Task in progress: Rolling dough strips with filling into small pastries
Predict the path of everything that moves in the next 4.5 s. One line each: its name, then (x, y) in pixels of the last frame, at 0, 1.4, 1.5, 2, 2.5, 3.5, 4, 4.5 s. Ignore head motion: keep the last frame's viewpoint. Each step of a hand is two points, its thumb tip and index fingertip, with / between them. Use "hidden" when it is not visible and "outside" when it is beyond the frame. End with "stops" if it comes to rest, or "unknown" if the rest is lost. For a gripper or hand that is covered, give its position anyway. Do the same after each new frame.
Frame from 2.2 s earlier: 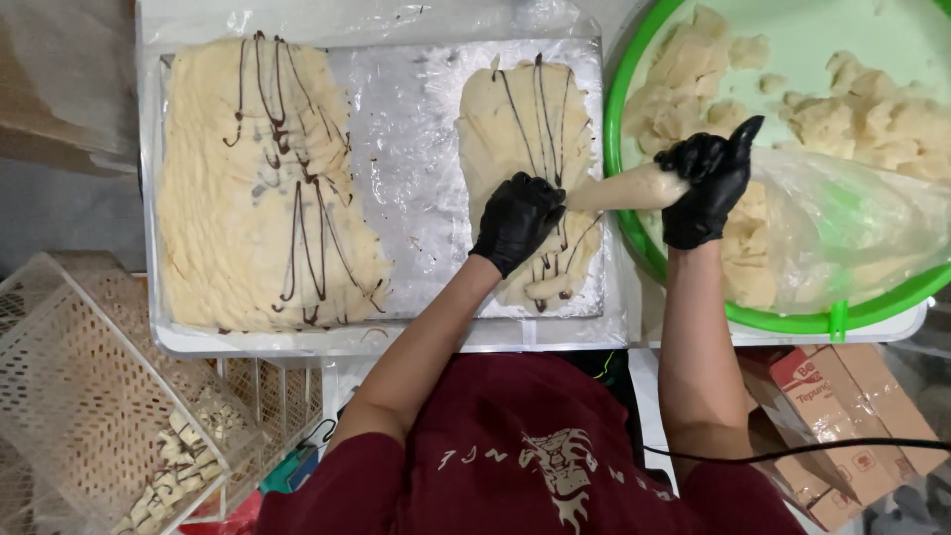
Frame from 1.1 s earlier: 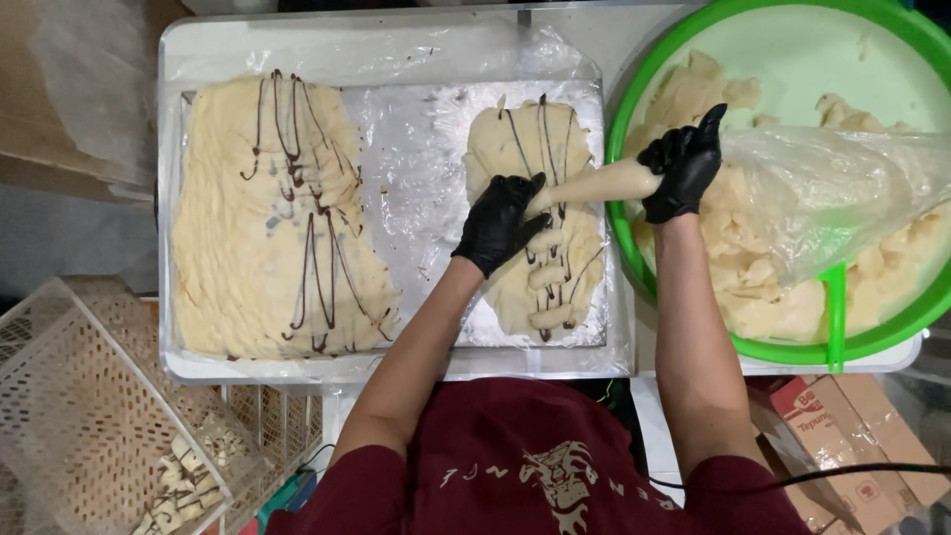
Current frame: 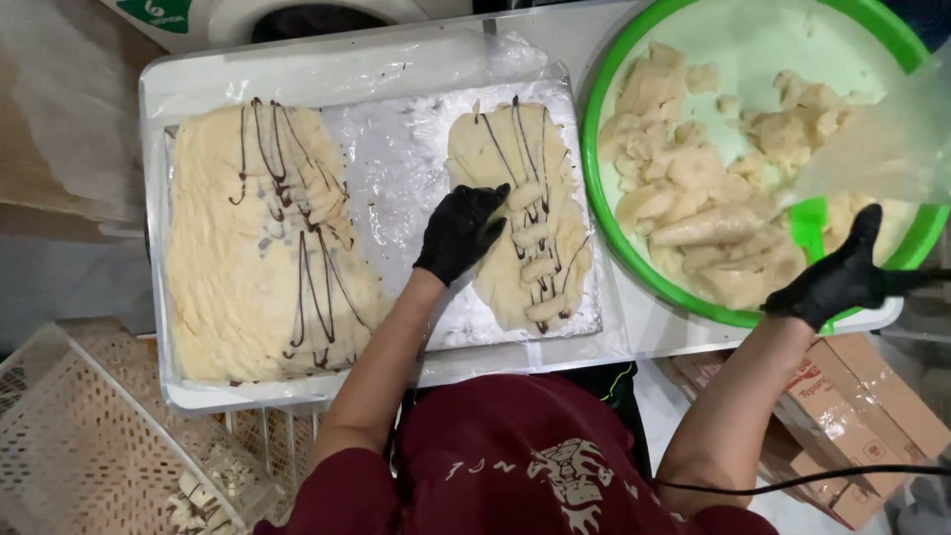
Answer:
left hand: (501, 218)/(507, 184) (512, 187)/(513, 174) (510, 183)/(509, 172) (507, 187)/(509, 169) (525, 199)/(515, 173) (542, 199)/(521, 171) (546, 197)/(529, 170) (548, 202)/(534, 171)
right hand: (876, 208)/(947, 271) (521, 193)/(520, 170) (522, 185)/(523, 168) (529, 174)/(526, 167) (529, 153)/(533, 143) (531, 195)/(531, 166) (543, 160)/(567, 163) (547, 163)/(569, 175)

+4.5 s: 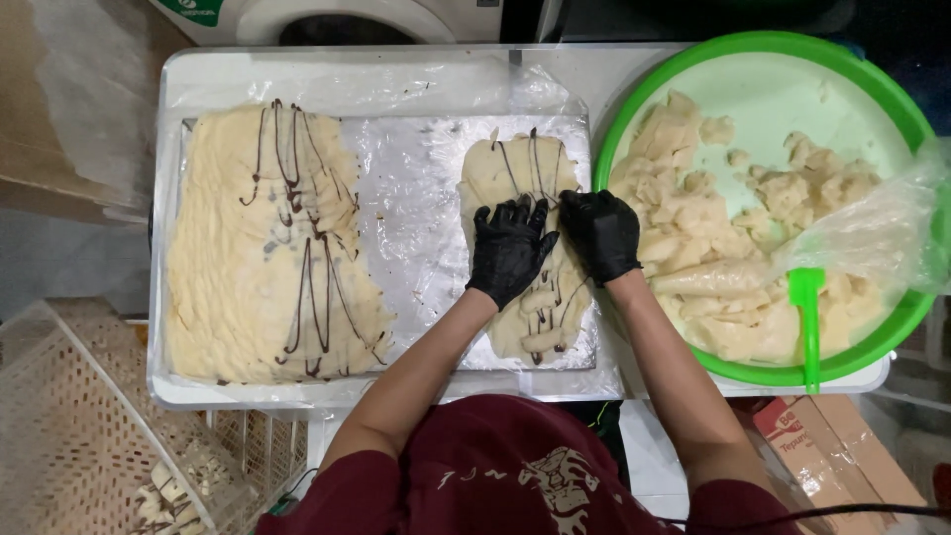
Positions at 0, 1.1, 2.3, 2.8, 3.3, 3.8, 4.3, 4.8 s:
left hand: (554, 235)/(543, 203) (499, 196)/(523, 182) (485, 184)/(482, 178) (504, 182)/(514, 162) (528, 214)/(528, 209) (535, 214)/(535, 204) (530, 223)/(539, 203) (525, 214)/(532, 195)
right hand: (557, 197)/(578, 210) (532, 211)/(555, 204) (505, 210)/(516, 206) (532, 199)/(540, 194) (540, 192)/(549, 185) (522, 163)/(533, 156) (526, 159)/(530, 139) (549, 193)/(542, 177)

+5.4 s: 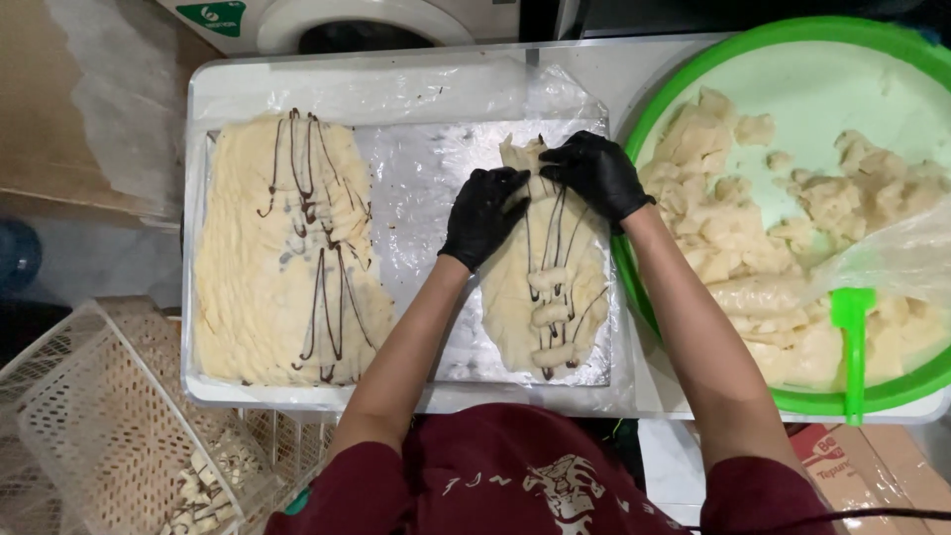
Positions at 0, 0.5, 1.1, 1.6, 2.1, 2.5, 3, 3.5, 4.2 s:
chocolate-striped filled pastry wrapper: (529, 165) (527, 158) (528, 144) (505, 148) (420, 163) (410, 165) stops
left hand: (525, 195)/(528, 168) (526, 181)/(523, 152) (524, 165)/(523, 128) (512, 174)/(497, 129) (420, 172)/(421, 135) (494, 248)/(494, 215) (545, 301)/(555, 282) (548, 296)/(543, 286) (548, 290)/(553, 267)
right hand: (541, 175)/(548, 161) (533, 172)/(534, 154) (533, 152)/(533, 124) (513, 149)/(513, 119) (577, 165)/(598, 159) (575, 300)/(580, 282) (558, 300)/(569, 283) (553, 291)/(555, 265) (547, 290)/(555, 262)

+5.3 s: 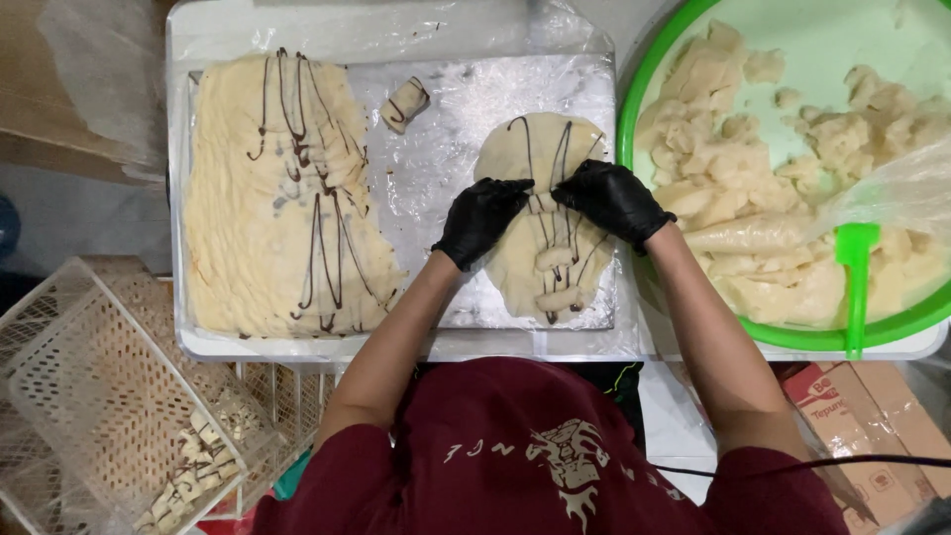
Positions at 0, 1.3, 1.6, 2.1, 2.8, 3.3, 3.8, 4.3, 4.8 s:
chocolate-striped filled pastry wrapper: (542, 168) (539, 163) (539, 160) (537, 164) (537, 162) (535, 163) (522, 167) (526, 166) (517, 164)
left hand: (521, 199)/(529, 184) (559, 233)/(535, 189) (563, 238)/(544, 194) (581, 234)/(561, 197) (569, 233)/(557, 195) (567, 232)/(557, 195) (541, 243)/(540, 221) (512, 202)/(533, 175) (455, 200)/(446, 185)
right hand: (546, 198)/(563, 187) (556, 225)/(563, 193) (537, 209)/(551, 189) (577, 192)/(608, 200) (572, 200)/(588, 199) (567, 201)/(587, 201) (554, 225)/(569, 203) (563, 218)/(565, 205) (495, 222)/(505, 213)

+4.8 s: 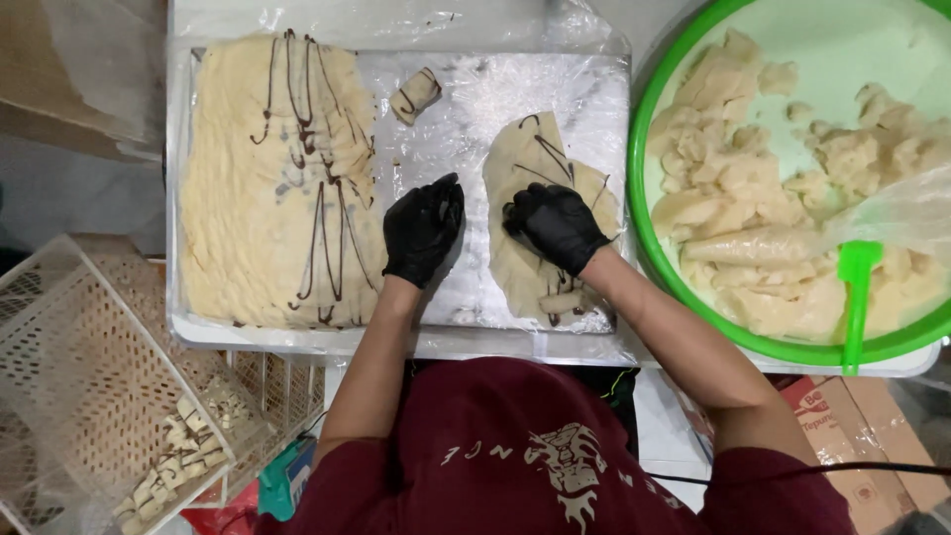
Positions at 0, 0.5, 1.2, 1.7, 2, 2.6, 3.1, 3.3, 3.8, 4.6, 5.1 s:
chocolate-striped filled pastry wrapper: (528, 165) (528, 165) (544, 163) (553, 160) (541, 158) (542, 157) (548, 157) (548, 160) (548, 162) (543, 147) (535, 140)
left hand: (463, 198)/(455, 182) (479, 190)/(485, 176) (538, 154)/(528, 135) (542, 150)/(548, 130) (553, 209)/(548, 194) (558, 217)/(558, 194) (516, 146)/(503, 143) (522, 139)/(502, 140) (517, 140)/(503, 132) (541, 192)/(542, 165) (535, 174)/(533, 146)
right hand: (503, 222)/(513, 213) (503, 230)/(521, 221) (561, 200)/(568, 200) (561, 198)/(567, 194) (560, 201)/(566, 194) (574, 176)/(586, 170) (576, 177)/(573, 160) (570, 179)/(573, 171) (552, 191)/(579, 181) (546, 182)/(563, 158) (542, 167)/(551, 144)

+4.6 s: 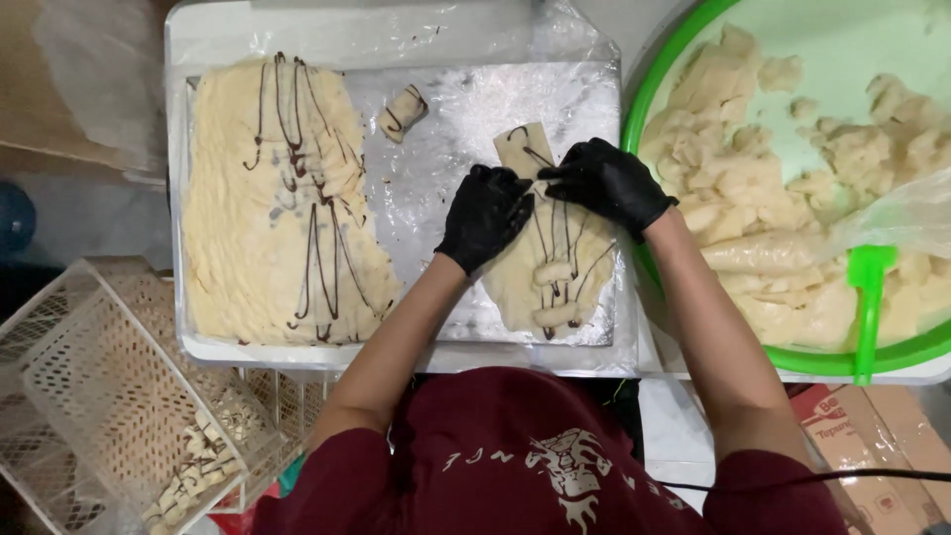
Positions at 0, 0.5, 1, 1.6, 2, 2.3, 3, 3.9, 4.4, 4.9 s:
chocolate-striped filled pastry wrapper: (529, 160) (522, 153) (528, 138) (392, 69) (381, 90) (373, 105) stops
chocolate-striped filled pastry wrapper: (551, 257) (551, 257) (551, 257) (551, 257) (551, 257) (551, 257) (546, 249) (539, 239) stops
left hand: (533, 203)/(532, 176) (525, 185)/(522, 158) (517, 151)/(517, 125) (416, 74)/(394, 37) (398, 118)/(385, 76) (543, 295)/(551, 271) (553, 282)/(548, 265) (551, 268)/(547, 247) (528, 264)/(527, 242) (525, 270)/(524, 262)
right hand: (534, 195)/(551, 169) (530, 180)/(539, 155) (525, 149)/(528, 124) (627, 138)/(622, 122) (644, 218)/(664, 233) (584, 291)/(592, 274) (572, 285)/(563, 253) (553, 269)/(551, 230) (553, 257)/(557, 245) (553, 261)/(558, 249)

